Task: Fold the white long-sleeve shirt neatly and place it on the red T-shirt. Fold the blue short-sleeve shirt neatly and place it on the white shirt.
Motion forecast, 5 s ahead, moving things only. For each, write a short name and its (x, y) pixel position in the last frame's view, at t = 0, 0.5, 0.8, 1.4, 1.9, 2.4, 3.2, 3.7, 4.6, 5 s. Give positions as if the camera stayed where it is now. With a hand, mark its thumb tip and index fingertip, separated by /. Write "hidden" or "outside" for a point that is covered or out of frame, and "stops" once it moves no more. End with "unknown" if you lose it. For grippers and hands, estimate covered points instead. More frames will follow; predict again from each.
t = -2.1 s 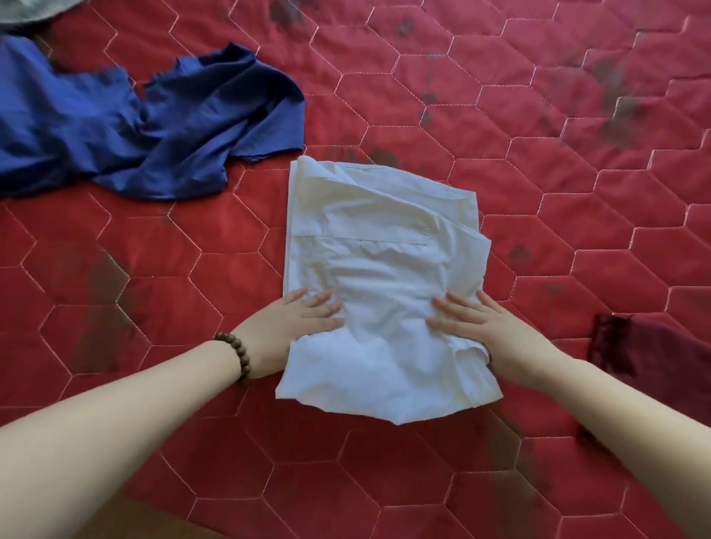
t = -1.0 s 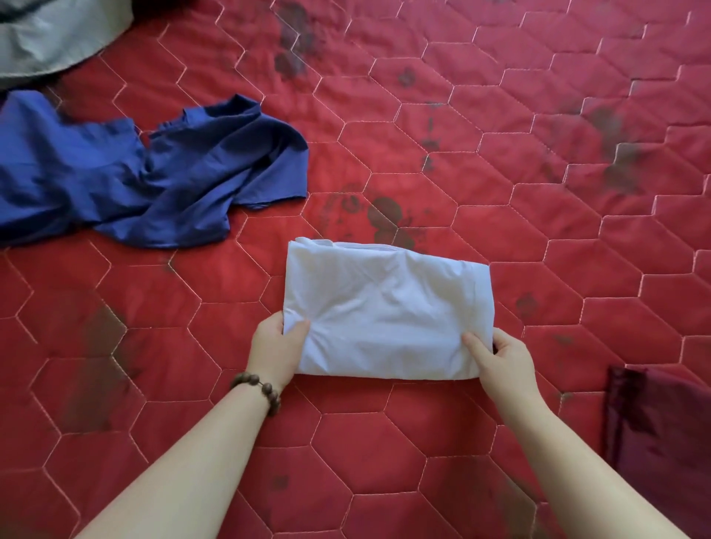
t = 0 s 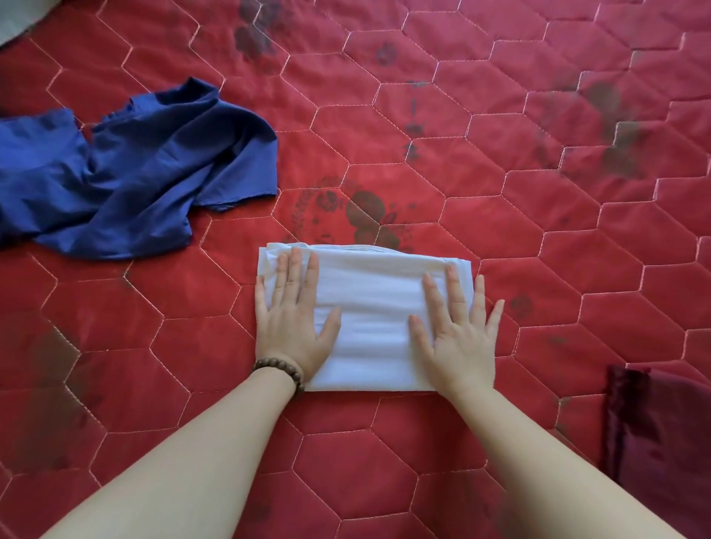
white long-sleeve shirt: (370, 319) (365, 318) (370, 356) (618, 473) outside (699, 462) (665, 452) (672, 437) stops
left hand: (333, 308)/(309, 255) (311, 315)/(298, 273) (313, 349)/(302, 300) (598, 473)/(573, 391) outside/(691, 406) (697, 462)/outside (695, 465)/(685, 408) outside/(695, 423) outside (33, 224)/(7, 165)
right hand: (414, 314)/(429, 275) (423, 316)/(445, 282) (429, 367)/(442, 323) outside outside outside outside outside (99, 269)/(104, 183) (195, 213)/(198, 162)

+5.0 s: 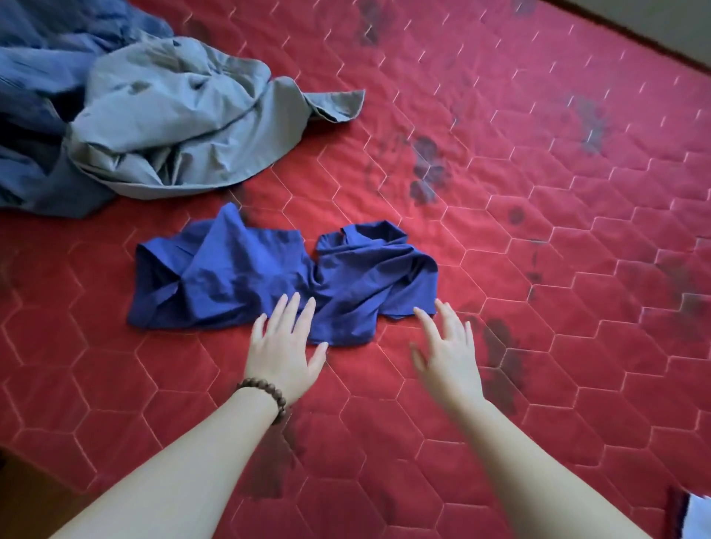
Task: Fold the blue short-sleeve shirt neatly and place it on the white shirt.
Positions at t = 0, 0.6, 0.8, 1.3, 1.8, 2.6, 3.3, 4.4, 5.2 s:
blue short-sleeve shirt: (289, 278) (282, 293) (305, 317) (374, 401) (355, 400) (360, 456) hidden hidden hidden
left hand: (324, 341)/(308, 297) (340, 319)/(302, 267) (362, 351)/(330, 294) (410, 436)/(401, 373) (270, 330)/(229, 332) (289, 299)/(302, 282) unknown
right hand: (416, 344)/(419, 308) (348, 298)/(361, 260) (371, 332)/(388, 294) (429, 418)/(459, 385) (317, 306)/(315, 272) (318, 298)/(315, 221) unknown

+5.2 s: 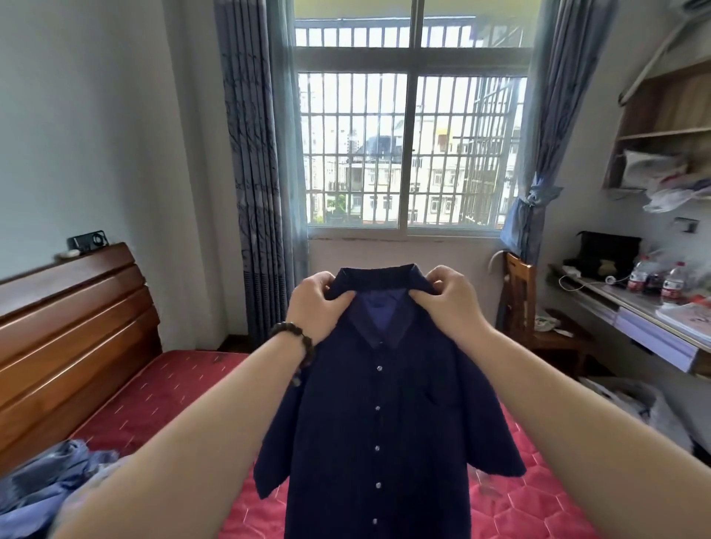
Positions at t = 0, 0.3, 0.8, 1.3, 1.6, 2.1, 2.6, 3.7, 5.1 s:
blue short-sleeve shirt: (383, 422) (375, 427) (359, 422) (388, 409) (402, 412) (367, 421) (367, 423) outside outside
left hand: (352, 294)/(342, 299) (371, 287)/(372, 293) (379, 297)/(384, 288) (334, 322)/(351, 325) (377, 338)/(366, 346) (330, 334)/(309, 342) (324, 411)/(295, 427) outside outside
right hand: (411, 293)/(421, 293) (378, 301)/(380, 299) (384, 301)/(378, 275) (403, 265)/(406, 260) (404, 266)/(408, 263) (418, 283)/(413, 279) (384, 298)/(380, 293) outside (394, 482)/(398, 470)

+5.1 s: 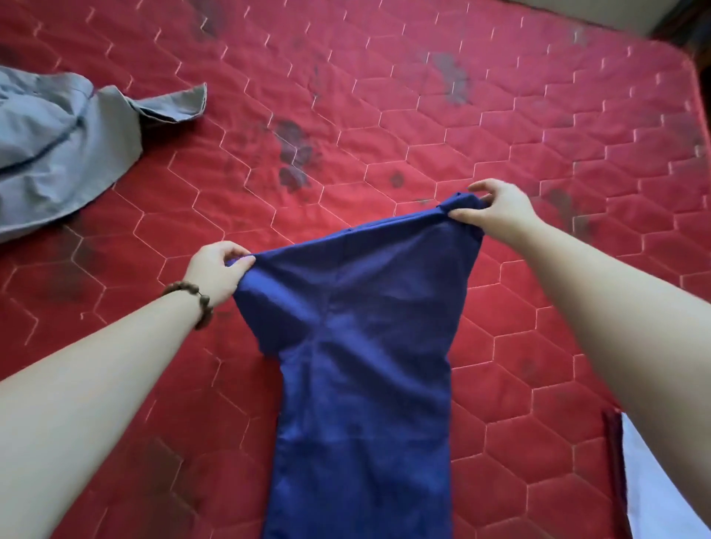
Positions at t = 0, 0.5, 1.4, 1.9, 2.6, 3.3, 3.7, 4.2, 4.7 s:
blue short-sleeve shirt: (367, 389) (372, 373) (368, 397) (368, 397) (368, 397) (368, 397) (368, 397) (368, 397) (392, 397)
left hand: (252, 260)/(249, 260) (337, 259)/(317, 260) (337, 298)/(318, 265) (346, 397)/(339, 359) (308, 516)/(289, 466) outside outside/(260, 496) (283, 361)/(236, 346) (290, 348)/(271, 350)
right hand: (451, 214)/(462, 195) (417, 247)/(433, 249) (402, 289)/(413, 262) (372, 397)/(383, 363) (403, 532)/(426, 491) outside outside/(365, 513) (289, 315)/(275, 279) (286, 282)/(278, 266)

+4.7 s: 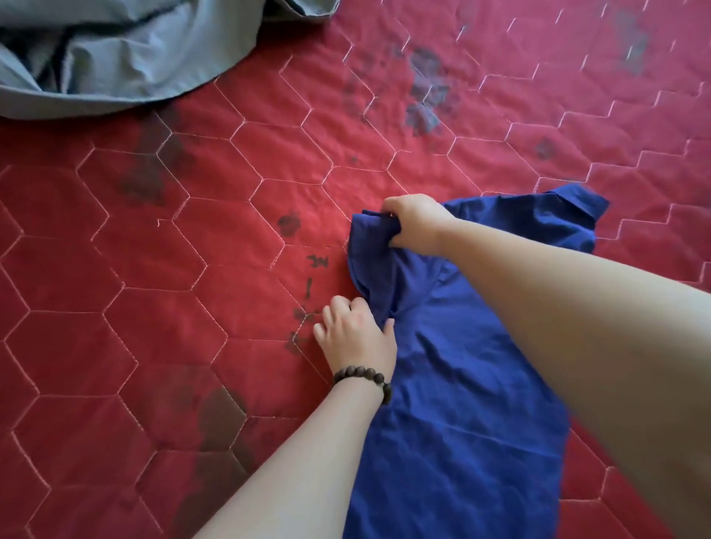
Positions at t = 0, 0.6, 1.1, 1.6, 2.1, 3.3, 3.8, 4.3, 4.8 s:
blue short-sleeve shirt: (467, 400) (455, 397) (453, 396) (441, 398) (441, 398) (441, 398) (441, 398) (441, 398) (432, 409)
left hand: (386, 318)/(363, 315) (390, 356)/(417, 307) (432, 324)/(430, 309) (452, 341)/(445, 290) (448, 341)/(450, 291) (447, 422)/(446, 378) (423, 521)/(426, 460) outside outside
right hand: (395, 239)/(388, 218) (478, 270)/(492, 252) (469, 273)/(465, 257) (454, 266)/(453, 231) (537, 236)/(539, 205) (460, 411)/(464, 378) (435, 499)/(447, 451) outside outside

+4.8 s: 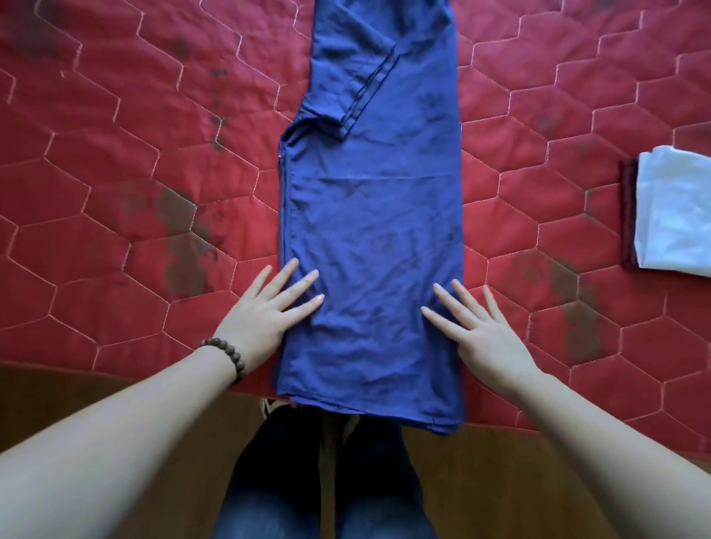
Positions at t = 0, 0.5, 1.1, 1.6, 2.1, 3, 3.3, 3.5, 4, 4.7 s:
blue short-sleeve shirt: (372, 206) (373, 180) (366, 220) (362, 219) (364, 180) (356, 130) (362, 118) (362, 118) (362, 118) (374, 123)
left hand: (272, 313)/(309, 296) (297, 228)/(307, 229) (298, 264)/(298, 269) (288, 227)/(293, 227) (276, 108)/(287, 116) (270, 56)/(260, 52) (366, 114)/(356, 100) (363, 123)/(351, 90) (352, 168)/(340, 138) (374, 212)/(355, 174)
right hand: (469, 341)/(427, 307) (442, 233)/(431, 246) (432, 257)/(432, 269) (428, 220)/(425, 221) (454, 119)/(444, 115) (429, 43)/(436, 45) (371, 93)/(367, 71) (373, 84)/(375, 50) (363, 163)/(359, 132) (404, 218)/(397, 180)

